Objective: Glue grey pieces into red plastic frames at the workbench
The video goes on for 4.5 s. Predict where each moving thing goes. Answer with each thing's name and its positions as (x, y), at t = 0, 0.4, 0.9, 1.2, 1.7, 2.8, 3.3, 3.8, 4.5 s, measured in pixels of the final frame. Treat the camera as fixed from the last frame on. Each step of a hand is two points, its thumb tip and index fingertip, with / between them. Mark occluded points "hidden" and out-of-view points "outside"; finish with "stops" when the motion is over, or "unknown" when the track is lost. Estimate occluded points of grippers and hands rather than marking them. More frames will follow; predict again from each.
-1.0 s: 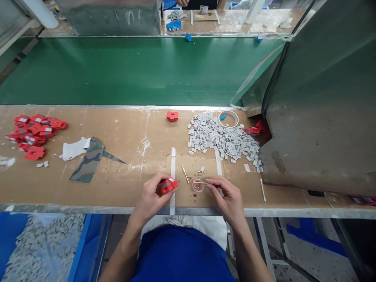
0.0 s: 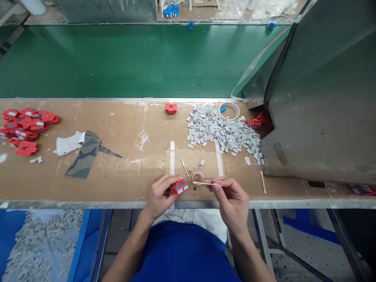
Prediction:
red plastic frame: (179, 187) (179, 187) (179, 187) (177, 185) (174, 186) (172, 193) (178, 199) stops
wooden glue stick: (205, 184) (188, 185) (189, 185) (202, 178) stops
small grey plastic piece: hidden hidden hidden hidden (222, 147) (226, 173) (191, 205) (184, 198) (184, 197)
left hand: (179, 188)/(183, 182) (178, 189)/(184, 181) (178, 188)/(183, 181) (177, 187)/(181, 180) (177, 187)/(178, 177) (174, 196)/(177, 177) (179, 198)/(183, 188) (179, 199)/(184, 189) (178, 196)/(185, 192)
right hand: (213, 183)/(211, 185) (194, 186)/(191, 188) (195, 186)/(193, 189) (206, 181)/(204, 181) (227, 149)/(221, 148) (232, 178)/(224, 172) (195, 202)/(189, 203) (187, 197)/(184, 202) (188, 199)/(184, 205)

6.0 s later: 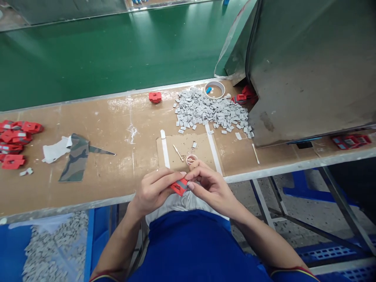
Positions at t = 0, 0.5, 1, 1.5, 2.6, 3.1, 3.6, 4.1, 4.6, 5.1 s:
red plastic frame: (180, 186) (179, 192) (180, 181) (186, 174) (187, 174) (184, 178) (184, 178) (186, 182) (334, 180) (375, 132)
red plastic frame: (155, 97) (155, 97) (155, 97) (155, 97) (155, 97) (155, 97) (155, 97) (155, 97) (156, 91) (154, 115)
small grey plastic piece: (183, 185) (182, 190) (182, 187) (189, 173) (195, 175) (179, 181) (183, 178) (186, 182) hidden hidden
left hand: (179, 184)/(187, 175) (174, 189)/(184, 182) (179, 188)/(179, 179) (179, 179)/(183, 178) (183, 183)/(186, 172) (180, 185)/(185, 167) (188, 188)/(191, 165) (192, 195)/(193, 173) (163, 93)/(163, 91) unknown
right hand: (186, 182)/(184, 183) (184, 189)/(190, 193) (181, 189)/(180, 168) (183, 183)/(181, 167) (189, 183)/(187, 168) (191, 184)/(187, 179) (193, 181)/(191, 183) (198, 187)/(199, 192) (346, 181)/(328, 184) (350, 135)/(342, 144)

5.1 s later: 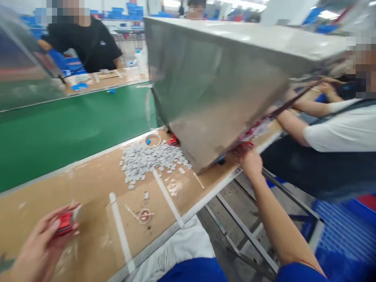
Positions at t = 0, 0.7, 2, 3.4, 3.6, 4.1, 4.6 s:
wooden glue stick: (147, 215) (147, 215) (133, 234) (148, 219) stops
red plastic frame: (99, 185) (96, 244) (131, 245) (128, 243) (127, 245) (123, 246) (125, 251)
small grey plastic piece: hidden hidden hidden hidden (157, 167) (160, 177) (170, 190)
right hand: (240, 150)/(241, 156) (158, 220)/(154, 212) (137, 232)/(141, 235) (162, 183)/(159, 183) (160, 168)/(157, 169) (161, 178)/(163, 178) (172, 192)/(170, 192)

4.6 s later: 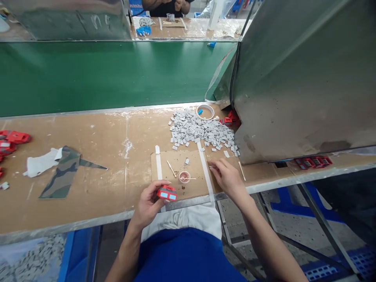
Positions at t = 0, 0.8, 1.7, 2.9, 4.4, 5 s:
red plastic frame: (167, 193) (170, 202) (171, 200) (175, 209) (187, 193) (186, 196)
small grey plastic piece: (209, 164) (176, 199) (174, 195) (177, 213) (183, 196) (184, 199)
left hand: (170, 197)/(169, 185) (172, 202)/(174, 192) (173, 200)/(175, 194) (172, 209)/(178, 204) (185, 198)/(194, 182) (187, 200)/(196, 190)
right hand: (211, 167)/(207, 166) (178, 198)/(175, 200) (179, 199)/(174, 201) (178, 213)/(177, 195) (192, 197)/(189, 188) (191, 199)/(191, 205)

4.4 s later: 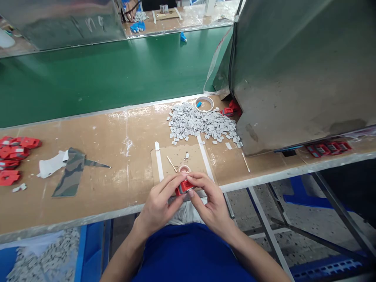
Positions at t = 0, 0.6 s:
left hand: (183, 192)/(190, 175) (184, 193)/(193, 183)
right hand: (190, 190)/(185, 181) (189, 192)/(189, 198)

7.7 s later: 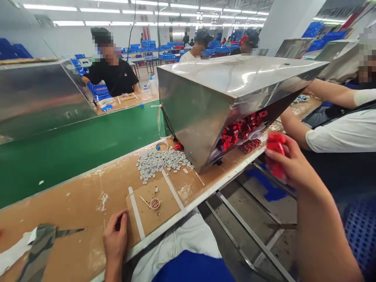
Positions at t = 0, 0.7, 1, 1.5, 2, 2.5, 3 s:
red plastic frame: hidden hidden hidden (124, 213) (149, 219) stops
left hand: (126, 212)/(128, 210) (116, 239)/(124, 235) (116, 239)/(124, 234) (130, 220)/(121, 205) (152, 221)/(150, 214) stops

